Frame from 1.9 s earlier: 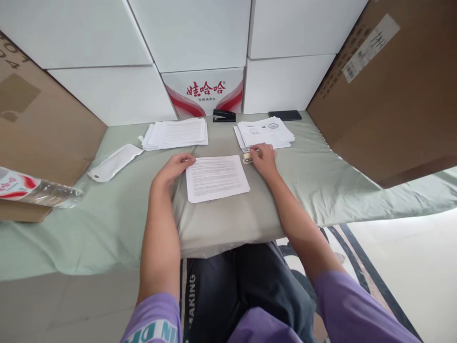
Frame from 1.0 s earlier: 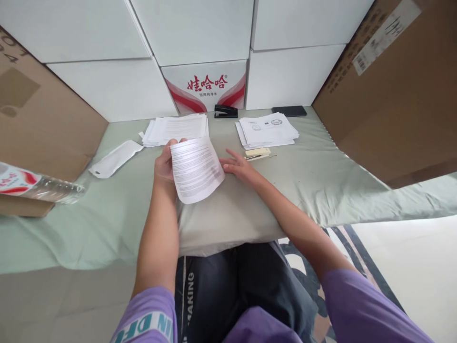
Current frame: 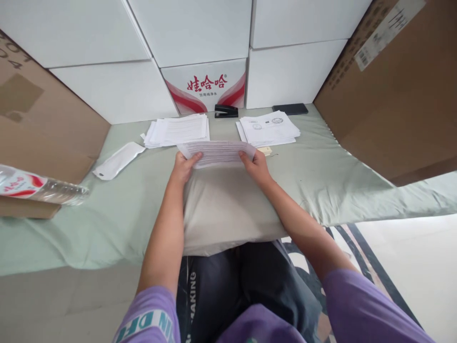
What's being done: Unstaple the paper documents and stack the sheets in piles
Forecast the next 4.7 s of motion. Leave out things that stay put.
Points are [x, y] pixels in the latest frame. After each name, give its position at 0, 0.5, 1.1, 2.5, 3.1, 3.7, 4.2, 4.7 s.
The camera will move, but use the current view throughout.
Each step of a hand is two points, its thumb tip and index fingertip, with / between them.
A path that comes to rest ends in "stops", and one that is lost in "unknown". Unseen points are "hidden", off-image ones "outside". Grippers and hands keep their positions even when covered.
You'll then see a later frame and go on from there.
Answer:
white printed text document: [217, 153] [220, 151] [219, 166] [221, 166] [224, 168] [212, 166] stops
small cream stapler: [265, 152] [265, 152] [258, 151] [250, 154] [248, 154] [248, 155] hidden hidden
left hand: [204, 154]/[202, 147] [207, 155]/[206, 150] [204, 167]/[202, 166] [206, 169]/[203, 167] [212, 150]/[209, 147] [249, 154]/[242, 154] [246, 152]/[243, 148] [249, 153]/[244, 150]
right hand: [238, 152]/[233, 149] [239, 156]/[233, 151] [278, 133]/[272, 133] [249, 149]/[247, 152] stops

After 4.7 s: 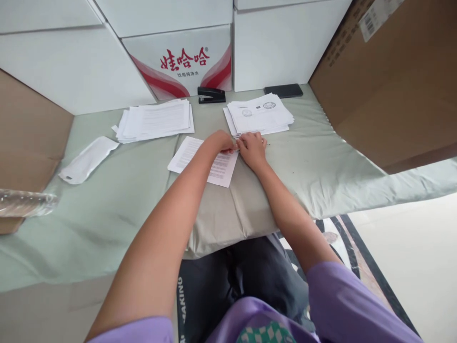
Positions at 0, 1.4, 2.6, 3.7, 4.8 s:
white printed text document: [201, 161] [205, 133] [284, 97] [262, 111] [262, 112]
left hand: [239, 144]/[233, 142] [201, 137]/[201, 138] [211, 137]/[215, 140] [204, 130]/[213, 142] [163, 127]/[167, 124]
right hand: [238, 139]/[237, 145] [229, 141]/[224, 145] [275, 109]/[280, 96] [236, 120]/[235, 115] [209, 143]/[200, 135]

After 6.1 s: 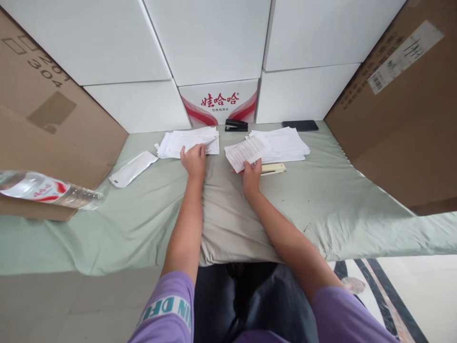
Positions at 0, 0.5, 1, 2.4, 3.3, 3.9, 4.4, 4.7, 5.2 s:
white printed form sheets: [245, 152] [236, 148] [233, 149] [223, 170] [220, 164] [218, 165] [215, 165] [215, 161] [221, 170]
left hand: [203, 145]/[206, 145] [241, 169]/[245, 167] [220, 178]/[216, 166] [199, 169]/[200, 167] [203, 167]/[204, 164] [204, 168]/[204, 166] [204, 169]/[203, 166] [202, 169]/[201, 165] [206, 174]/[207, 171]
right hand: [244, 162]/[250, 151] [250, 156]/[246, 158] [236, 165]/[233, 159] [248, 164]/[247, 166] [241, 169]/[236, 166] [241, 172]/[234, 169] [241, 172]/[234, 168] [265, 190]/[258, 173] [274, 195]/[269, 189]

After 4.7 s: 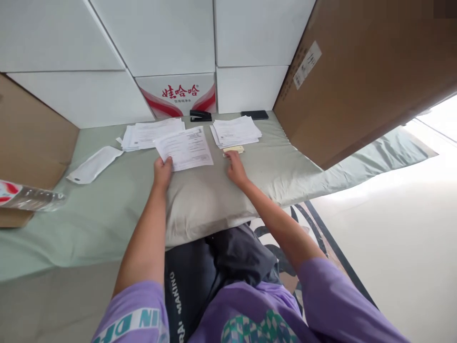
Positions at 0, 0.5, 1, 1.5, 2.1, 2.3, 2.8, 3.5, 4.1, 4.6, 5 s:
white printed form sheets: [184, 149] [191, 156] [202, 164] [203, 165] [203, 167] [203, 168] [203, 166] [196, 162] [196, 159] [198, 158] [200, 162]
left hand: [173, 156]/[172, 154] [178, 161]/[178, 159] [183, 165]/[184, 167] [183, 166]/[186, 168] [187, 169]/[189, 166] [187, 168]/[189, 165] [187, 167]/[189, 164] [177, 163]/[179, 159] [179, 157]/[179, 155] [182, 157]/[183, 156] [187, 158]/[186, 155]
right hand: [230, 167]/[223, 155] [238, 171]/[234, 167] [239, 169]/[235, 163] [232, 156]/[230, 161] [232, 155]/[231, 161] [231, 156]/[230, 161] [227, 160]/[227, 160] [232, 144]/[231, 147] [220, 152]/[219, 155] [220, 151]/[219, 155] [223, 147]/[227, 155]

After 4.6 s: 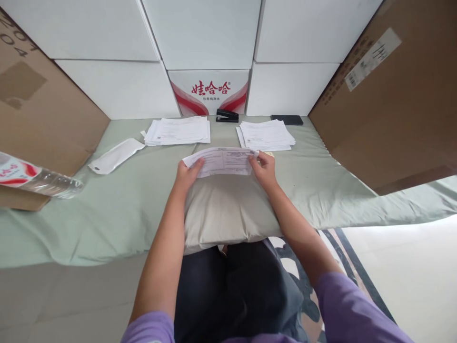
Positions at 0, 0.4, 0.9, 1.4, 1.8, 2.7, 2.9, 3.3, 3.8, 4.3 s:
white printed form sheets: [221, 161] [224, 166] [226, 171] [224, 174] [223, 175] [228, 171] [229, 173] stops
small cream stapler: [268, 154] [268, 154] [268, 154] [268, 154] [268, 154] [268, 154] [253, 160] stops
left hand: [204, 158]/[204, 157] [209, 160]/[208, 157] [210, 164]/[209, 164] [210, 166]/[209, 166] [211, 169]/[211, 168] [212, 167]/[213, 167] stops
right hand: [250, 156]/[246, 161] [255, 151]/[256, 161] [254, 151]/[254, 158] [257, 153]/[257, 157] [267, 148]/[266, 153] [257, 143]/[257, 145] [249, 149]/[249, 151] [246, 149]/[248, 154] stops

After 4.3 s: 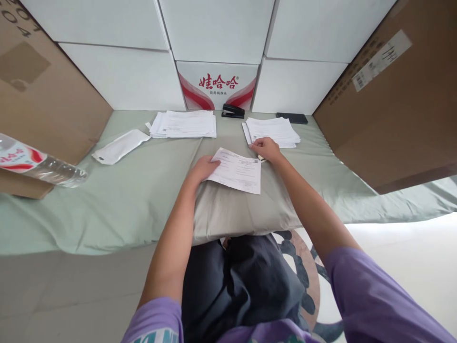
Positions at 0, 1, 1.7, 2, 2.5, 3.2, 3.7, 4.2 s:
small cream stapler: [261, 157] [259, 158] [276, 151] [276, 151] [277, 152] [264, 157] stops
left hand: [220, 164]/[220, 165] [220, 163]/[221, 165] [219, 164]/[220, 163] [216, 151]/[218, 146] [258, 159]/[259, 158] [259, 157]/[258, 159] [262, 153]/[257, 158] [260, 150]/[260, 152]
right hand: [251, 146]/[253, 150] [251, 148]/[252, 151] [254, 148]/[251, 150] [255, 146]/[250, 149] [254, 143]/[251, 146] [260, 139]/[256, 145] stops

